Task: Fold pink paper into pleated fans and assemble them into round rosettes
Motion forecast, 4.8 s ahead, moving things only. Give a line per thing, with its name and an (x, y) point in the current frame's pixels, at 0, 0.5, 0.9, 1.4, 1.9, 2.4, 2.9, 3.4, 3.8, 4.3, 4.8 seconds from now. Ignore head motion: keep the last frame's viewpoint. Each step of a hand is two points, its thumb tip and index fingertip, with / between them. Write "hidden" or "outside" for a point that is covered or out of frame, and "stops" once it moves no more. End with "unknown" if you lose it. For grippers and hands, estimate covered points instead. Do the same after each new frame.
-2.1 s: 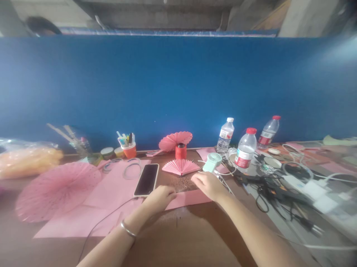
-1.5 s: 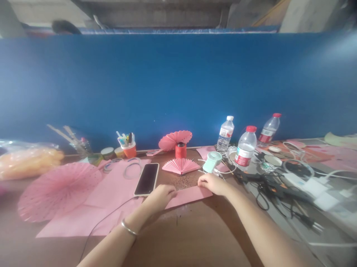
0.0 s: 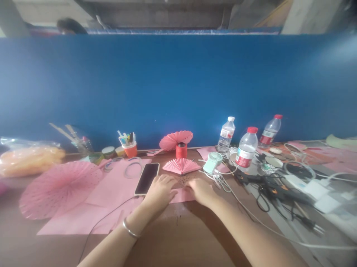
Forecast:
folded pink paper strip: (183, 195) (182, 192) (186, 194) (184, 193) (184, 193) (180, 183) (184, 190) (181, 186) (183, 189) (181, 196) (180, 198)
left hand: (176, 190)/(178, 184) (175, 193)/(177, 189) (175, 195)/(177, 197) (173, 198)/(175, 204) (172, 195)/(174, 196) (183, 189)/(182, 192) (185, 192)/(182, 204) (183, 189)/(182, 198) (185, 194)/(184, 200) (184, 198)/(184, 205) (183, 198)/(183, 204)
right hand: (187, 187)/(186, 190) (192, 189)/(187, 187) (194, 191)/(192, 192) (191, 193)/(190, 193) (190, 193)/(188, 188) (185, 185)/(182, 182) (184, 192)/(181, 192) (187, 178)/(186, 185) (183, 184)/(184, 188) (185, 181)/(188, 187) (189, 177)/(190, 182)

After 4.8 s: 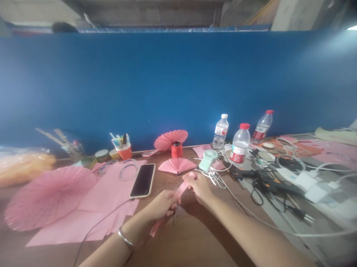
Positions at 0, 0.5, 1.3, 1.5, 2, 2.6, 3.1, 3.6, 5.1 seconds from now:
folded pink paper strip: (176, 198) (176, 194) (172, 202) (171, 204) (168, 208) (168, 209) (170, 209) (171, 207) (180, 194)
left hand: (179, 199)/(179, 204) (181, 193)/(180, 202) (178, 190)/(179, 203) (177, 190)/(180, 203) (179, 190)/(179, 199) (180, 190)/(179, 200) (179, 191)/(178, 202) (180, 189)/(183, 201) (181, 193)/(182, 204)
right hand: (184, 176)/(185, 181) (176, 189)/(175, 191) (185, 175)/(186, 180) (182, 178)/(183, 183) (176, 188)/(178, 189) (176, 187)/(176, 187) (195, 166)/(193, 170) (179, 183)/(182, 190) (183, 176)/(183, 184)

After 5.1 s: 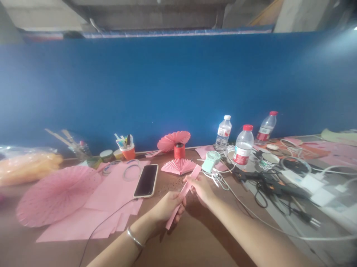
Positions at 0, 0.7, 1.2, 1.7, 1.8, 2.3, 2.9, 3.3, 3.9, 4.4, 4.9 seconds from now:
folded pink paper strip: (183, 194) (188, 184) (193, 178) (195, 178) (196, 177) (198, 178) (198, 176) (191, 181) (194, 178) (190, 183) (184, 177)
left hand: (184, 194)/(185, 204) (184, 189)/(184, 200) (180, 186)/(182, 196) (181, 185)/(179, 195) (180, 183)/(179, 194) (179, 185)/(180, 196) (170, 182)/(172, 190) (180, 186)/(180, 199) (177, 189)/(174, 200) (178, 189)/(177, 200) (178, 184)/(177, 195)
right hand: (186, 177)/(186, 184) (193, 171)/(192, 178) (185, 180)/(186, 185) (188, 177)/(187, 180) (189, 177)/(187, 180) (190, 176)/(189, 180) (193, 173)/(191, 177) (182, 185)/(181, 186) (200, 165)/(202, 169) (192, 172)/(192, 177) (182, 184)/(181, 183)

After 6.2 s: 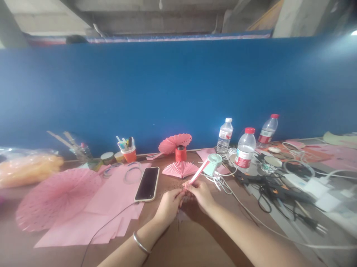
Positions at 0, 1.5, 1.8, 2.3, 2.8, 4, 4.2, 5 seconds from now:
folded pink paper strip: (191, 182) (191, 183) (190, 185) (188, 188) (181, 204) (179, 204) (179, 204) (182, 201)
right hand: (185, 184)/(184, 187) (188, 181)/(189, 186) (187, 183)/(190, 187) (188, 182)/(192, 189) (187, 184)/(188, 187) (183, 189)/(184, 192) (183, 187)/(184, 193) (192, 179)/(191, 184)

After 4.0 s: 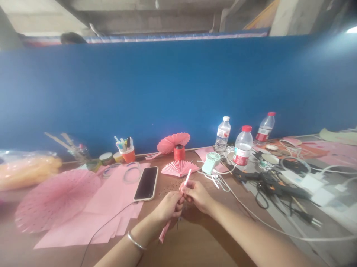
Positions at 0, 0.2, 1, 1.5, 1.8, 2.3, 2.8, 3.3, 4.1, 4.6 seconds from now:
folded pink paper strip: (177, 202) (178, 203) (181, 199) (182, 201) (178, 198) (182, 195) (182, 195) (183, 195) (176, 207) (177, 206)
left hand: (184, 193)/(183, 202) (184, 190)/(185, 202) (187, 193)/(185, 198) (187, 198)/(183, 199) (184, 192)/(183, 195) (183, 193)/(183, 193) (184, 193)/(185, 191) (185, 194)/(186, 194) (185, 193)/(183, 193) (185, 191)/(184, 191)
right hand: (181, 187)/(182, 191) (182, 185)/(182, 191) (190, 178)/(189, 182) (199, 171)/(199, 176) (185, 182)/(183, 181) (183, 185)/(183, 185) (184, 185)/(185, 187) (187, 182)/(187, 186) stops

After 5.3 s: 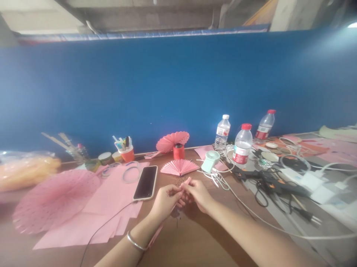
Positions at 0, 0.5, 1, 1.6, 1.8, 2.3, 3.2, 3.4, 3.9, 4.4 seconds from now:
folded pink paper strip: (176, 205) (185, 198) (188, 185) (190, 180) (195, 177) (194, 179) (184, 185) (184, 189) (180, 194) (181, 195)
left hand: (184, 191)/(183, 193) (186, 195)/(185, 198) (184, 195)/(181, 197) (180, 191)/(179, 194) (181, 190)/(181, 193) (182, 189)/(180, 193) (183, 189)/(183, 200) (184, 191)/(181, 204) (184, 190)/(187, 200) (185, 193)/(183, 203)
right hand: (185, 179)/(183, 187) (195, 170)/(194, 176) (194, 171)/(193, 176) (185, 180)/(187, 187) (182, 184)/(186, 190) (184, 183)/(187, 190) (183, 182)/(182, 185) (187, 179)/(189, 188) (181, 186)/(185, 192) (188, 175)/(194, 185)

